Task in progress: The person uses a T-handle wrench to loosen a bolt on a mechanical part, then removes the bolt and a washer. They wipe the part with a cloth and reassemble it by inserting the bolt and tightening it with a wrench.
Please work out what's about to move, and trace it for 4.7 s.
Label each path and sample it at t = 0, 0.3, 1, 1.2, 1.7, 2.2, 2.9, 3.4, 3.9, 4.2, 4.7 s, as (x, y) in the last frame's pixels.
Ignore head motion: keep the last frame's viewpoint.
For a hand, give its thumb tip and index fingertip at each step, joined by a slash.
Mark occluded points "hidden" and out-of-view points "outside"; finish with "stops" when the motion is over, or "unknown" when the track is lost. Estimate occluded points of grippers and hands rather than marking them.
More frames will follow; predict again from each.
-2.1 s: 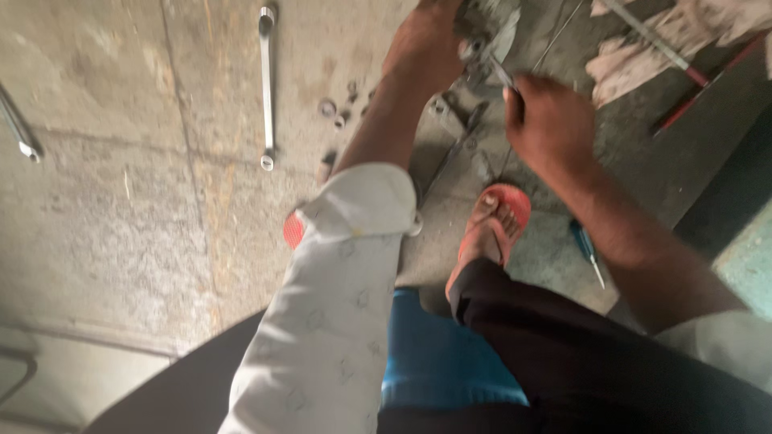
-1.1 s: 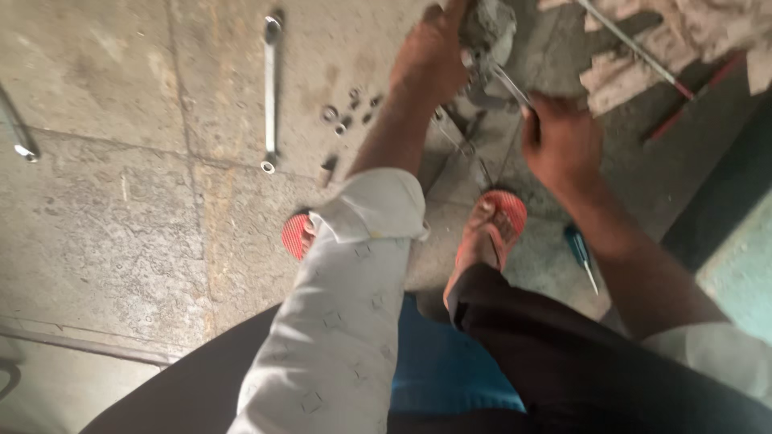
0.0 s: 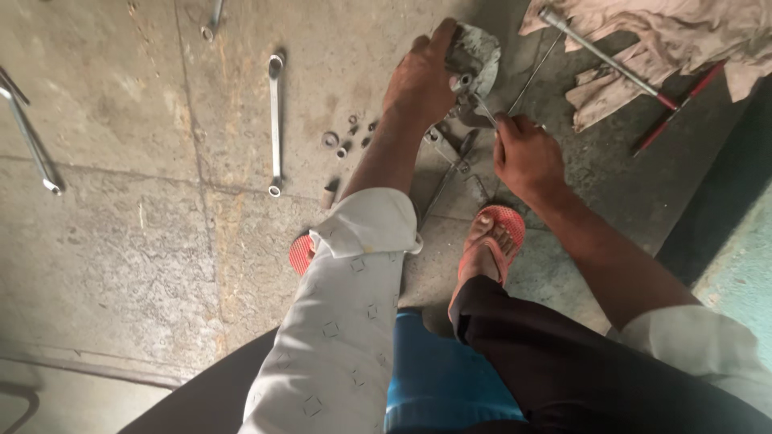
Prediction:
short flat spanner: (486, 111) (483, 100) (584, 67) (615, 70) (596, 71) (627, 164) (511, 86) (485, 94) (476, 100) stops
red T-handle wrench: (621, 69) (621, 69) (621, 69) (588, 56) (585, 66) (630, 134) (384, 173) (391, 162) (398, 156) (399, 156) (400, 149)
left hand: (447, 85)/(449, 19) (444, 86)/(450, 16) (441, 66)/(424, 17) (434, 135)/(420, 113) (481, 190)/(481, 179) (499, 172)/(511, 175) (313, 218)/(325, 212) (320, 202)/(333, 200) (325, 201)/(336, 199) (327, 202)/(336, 197) (317, 212)/(330, 183)
right hand: (499, 135)/(498, 117) (504, 128)/(505, 112) (568, 94)/(594, 78) (616, 85)/(640, 69) (600, 103)/(627, 72) (659, 130)/(660, 117) (521, 96)/(526, 95) (503, 110)/(493, 91) (494, 118)/(480, 90) stops

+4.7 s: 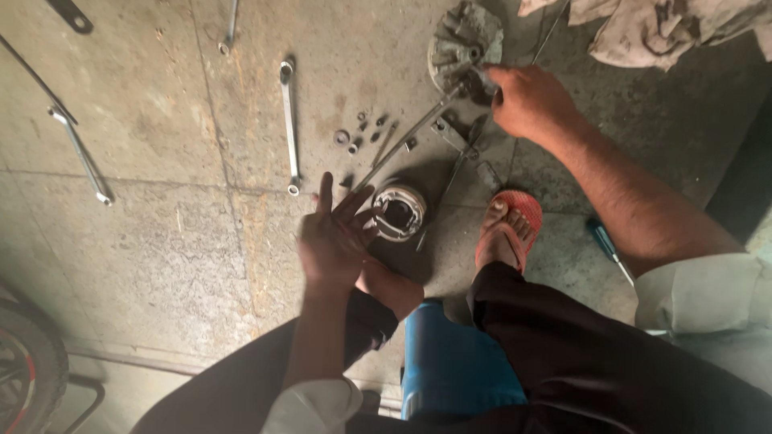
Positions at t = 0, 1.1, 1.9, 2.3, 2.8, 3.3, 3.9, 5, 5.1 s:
round grey brake plate with lever: (466, 48) (466, 48) (466, 69) stops
short flat spanner: (484, 80) (486, 81) (484, 100) stops
red T-handle wrench: (398, 145) (392, 148) (381, 146) (372, 162) (361, 155) (370, 147) (369, 144) (369, 133) (368, 129)
left hand: (320, 208)/(333, 177) (346, 190)/(352, 169) (344, 150)/(355, 157) (332, 162)/(338, 160) (316, 174)/(330, 167) (326, 156)/(340, 155) (332, 154)/(341, 142) (351, 129)/(349, 122) (352, 127)/(352, 118)
right hand: (502, 99)/(489, 70) (498, 99)/(486, 72) (490, 117)/(482, 88) stops

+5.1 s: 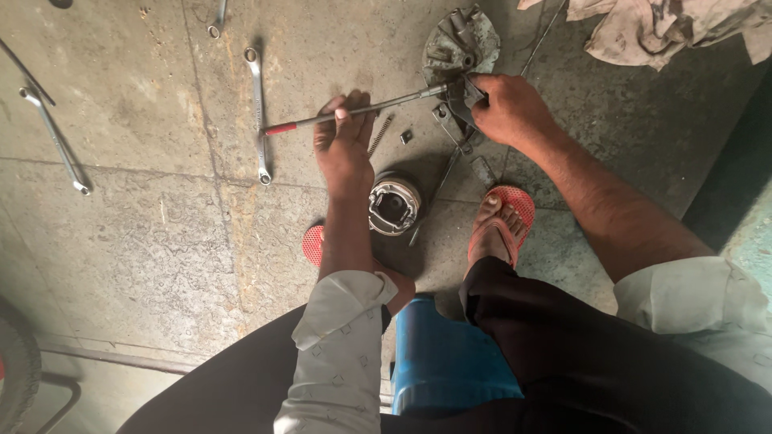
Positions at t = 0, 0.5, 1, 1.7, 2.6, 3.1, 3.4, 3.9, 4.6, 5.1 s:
round grey brake plate with lever: (461, 53) (461, 53) (461, 53) (461, 53) (461, 53) (470, 64) (466, 61) (450, 69) (454, 65) (456, 66)
short flat spanner: (473, 92) (482, 84) (482, 91) (483, 91) (521, 119) (569, 128) stops
red T-handle wrench: (359, 111) (364, 115) (366, 124) (360, 112) (278, 244) stops
left hand: (340, 112)/(340, 102) (350, 107)/(356, 94) (370, 105)/(366, 96) (372, 106)/(372, 101) (268, 236)/(269, 253) (445, 95)/(442, 119) (444, 91)/(442, 117) (428, 101)/(430, 123) (434, 100)/(437, 110) (433, 102)/(437, 108)
right hand: (478, 106)/(470, 79) (480, 104)/(474, 77) (482, 105)/(473, 80) (486, 108)/(476, 77) (529, 129)/(523, 93) (487, 96)/(486, 96) (470, 84)/(466, 96) (530, 73)/(530, 69) (533, 99)/(539, 96) (452, 128)/(472, 117)

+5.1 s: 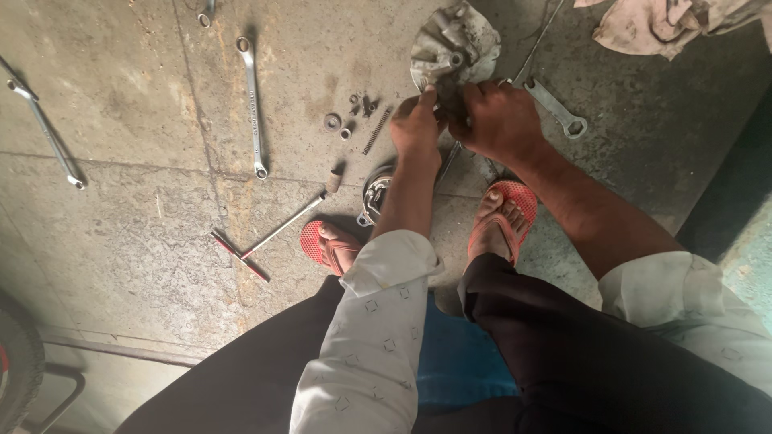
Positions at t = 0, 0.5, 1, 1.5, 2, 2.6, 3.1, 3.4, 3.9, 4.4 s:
round grey brake plate with lever: (455, 51) (470, 52) (477, 56) (477, 56) (477, 56) (478, 76) (416, 72) (363, 39) (397, 15) (433, 45)
small dark bolt: hidden hidden (421, 120) (320, 188) (254, 233) (253, 222) stops
left hand: (431, 89)/(435, 95) (445, 90)/(444, 95) (409, 122)/(423, 129) (348, 159)/(370, 166) (258, 230)/(245, 233) (459, 110)/(471, 132) (388, 109)/(408, 122) (360, 77)/(372, 98) (384, 70)/(390, 91) (387, 75)/(401, 107)
right hand: (451, 116)/(471, 104) (458, 116)/(480, 102) (490, 116)/(482, 104) (490, 134)/(482, 111) (503, 129)/(505, 107) (498, 125)/(511, 112) (584, 159)/(594, 145) (564, 228)/(603, 210) (488, 189)/(488, 183) (483, 209)/(476, 183)

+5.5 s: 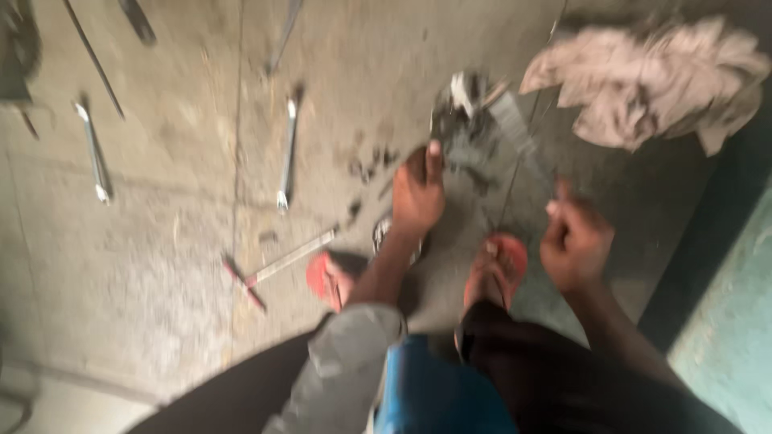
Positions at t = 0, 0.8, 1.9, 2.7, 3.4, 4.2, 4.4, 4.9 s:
round grey brake plate with lever: (464, 115) (489, 95) (478, 91) (485, 119) (481, 123) (484, 119) (484, 116) (484, 125)
long steel axle rod: (525, 142) (638, 131) (628, 150) (582, 133) (545, 127) (534, 128) (533, 124) (566, 121)
left hand: (432, 127)/(435, 146) (442, 123)/(450, 151) (451, 119)/(433, 103) (464, 147)/(454, 121) (467, 155)/(458, 131) (473, 158)/(460, 127) (475, 156)/(461, 124) (471, 148)/(465, 123)
right hand: (553, 188)/(548, 185) (641, 190)/(646, 170) (575, 171)/(608, 145) (515, 131)/(522, 121) (494, 138)/(495, 127) (491, 142)/(494, 125) (493, 140)/(496, 122) (510, 135)/(513, 124)

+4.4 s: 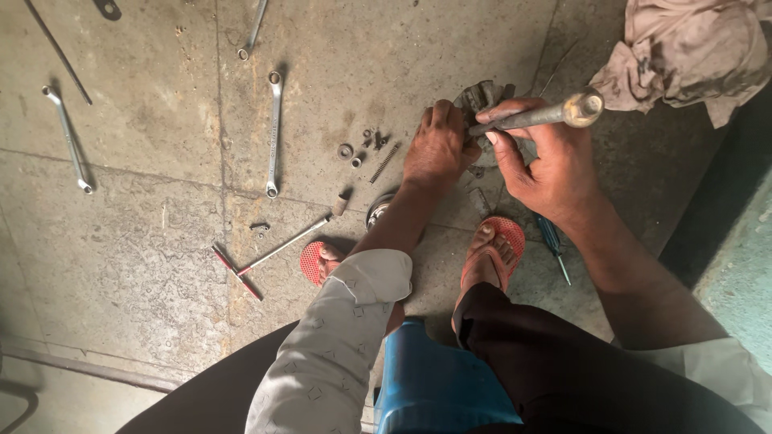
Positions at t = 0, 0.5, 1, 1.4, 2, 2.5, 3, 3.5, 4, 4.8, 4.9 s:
round grey brake plate with lever: (482, 108) (484, 118) (467, 93) (480, 79) (480, 75) (465, 74) (453, 73) (440, 72) (440, 76) (436, 68) (438, 69)
long steel axle rod: (537, 117) (571, 114) (512, 107) (510, 80) (520, 84) (474, 100) hidden hidden hidden (484, 55) (483, 63)
left hand: (472, 151)/(458, 117) (468, 141)/(462, 115) (465, 138)/(452, 110) (478, 129)/(461, 102) (478, 129)/(459, 101) (479, 122)/(454, 99) (467, 113)/(447, 102) (457, 111)/(440, 90) (465, 113)/(441, 93) (462, 109)/(441, 86) (464, 107)/(440, 86)
right hand: (493, 135)/(497, 116) (511, 130)/(514, 117) (482, 125)/(481, 110) (482, 112)/(487, 94) (486, 113)/(492, 95) (477, 119)/(475, 100) (476, 108)/(483, 90) (477, 95)/(473, 79) (469, 102)/(468, 84) (470, 97)/(473, 78) (471, 99)/(473, 76)

